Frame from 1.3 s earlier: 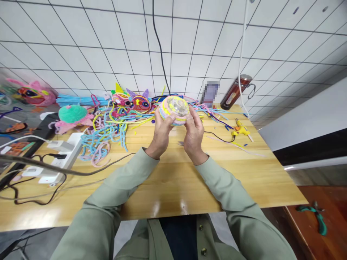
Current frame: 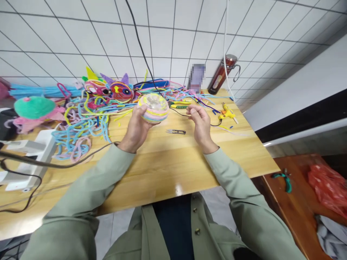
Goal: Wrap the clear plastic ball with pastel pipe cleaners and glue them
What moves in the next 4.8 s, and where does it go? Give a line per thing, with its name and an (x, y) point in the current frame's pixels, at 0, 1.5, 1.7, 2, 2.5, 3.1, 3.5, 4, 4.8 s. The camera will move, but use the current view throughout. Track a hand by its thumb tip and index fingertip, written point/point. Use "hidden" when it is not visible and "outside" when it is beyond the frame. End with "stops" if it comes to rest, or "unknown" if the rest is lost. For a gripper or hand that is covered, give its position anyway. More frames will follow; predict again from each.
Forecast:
clear ball wrapped in pastel pipe cleaners: (153, 108) (154, 137) (153, 136) (153, 137) (152, 134) stops
yellow hot glue gun: (227, 113) (225, 112) (241, 99) (206, 108) (179, 129) (176, 138) stops
left hand: (148, 105)/(153, 103) (158, 147)/(151, 128) (158, 145)/(149, 127) (156, 146)/(147, 126) (152, 144)/(143, 125) stops
right hand: (191, 109)/(188, 108) (227, 111)/(230, 116) (245, 106)/(237, 106) (205, 117)/(209, 118) (178, 140)/(184, 145) (176, 146)/(176, 150) (174, 148)/(175, 150) (175, 149)/(177, 148) (174, 147)/(171, 146)

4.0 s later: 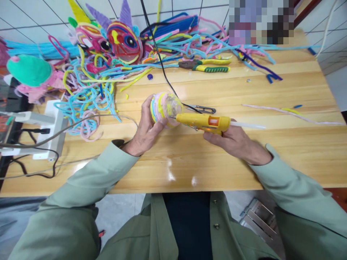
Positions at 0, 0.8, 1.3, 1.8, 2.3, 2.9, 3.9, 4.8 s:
right hand: (200, 137)/(201, 133) (199, 135)/(193, 131) (200, 136)/(203, 138) (199, 134)/(200, 138) (199, 133)/(195, 133) (198, 134)/(193, 133) (198, 133)/(197, 135) (198, 134)/(195, 136)

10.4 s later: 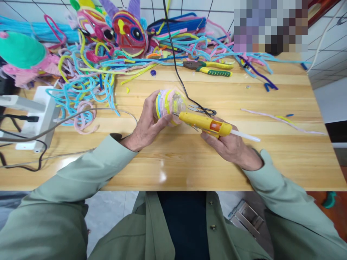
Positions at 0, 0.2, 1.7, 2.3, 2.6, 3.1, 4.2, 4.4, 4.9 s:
yellow hot glue gun: (207, 124) (207, 124) (210, 123) (208, 123) (207, 124) (208, 123) (207, 123) (244, 107) (315, 78)

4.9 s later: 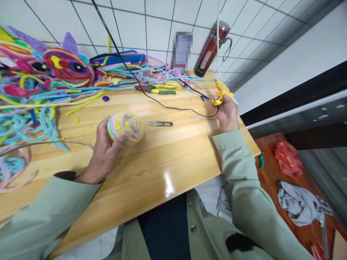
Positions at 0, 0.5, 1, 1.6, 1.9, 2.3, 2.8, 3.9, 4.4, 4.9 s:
yellow hot glue gun: (223, 92) (212, 101) stops
small black thread snips: (161, 123) (161, 123) (164, 123) (162, 117) (165, 124) (156, 123) (144, 134) stops
left hand: (126, 138)/(113, 116) (127, 139)/(115, 117) (124, 136)/(116, 116) (125, 136)/(117, 117) (126, 137)/(119, 118) stops
right hand: (224, 92)/(221, 93) (211, 100)/(202, 101) (168, 127)/(167, 124) (165, 120)/(164, 120) (169, 130)/(167, 126) (153, 130)/(155, 128) (141, 140)/(144, 135) (141, 140)/(147, 138) (140, 141)/(148, 140) (140, 142)/(148, 141)

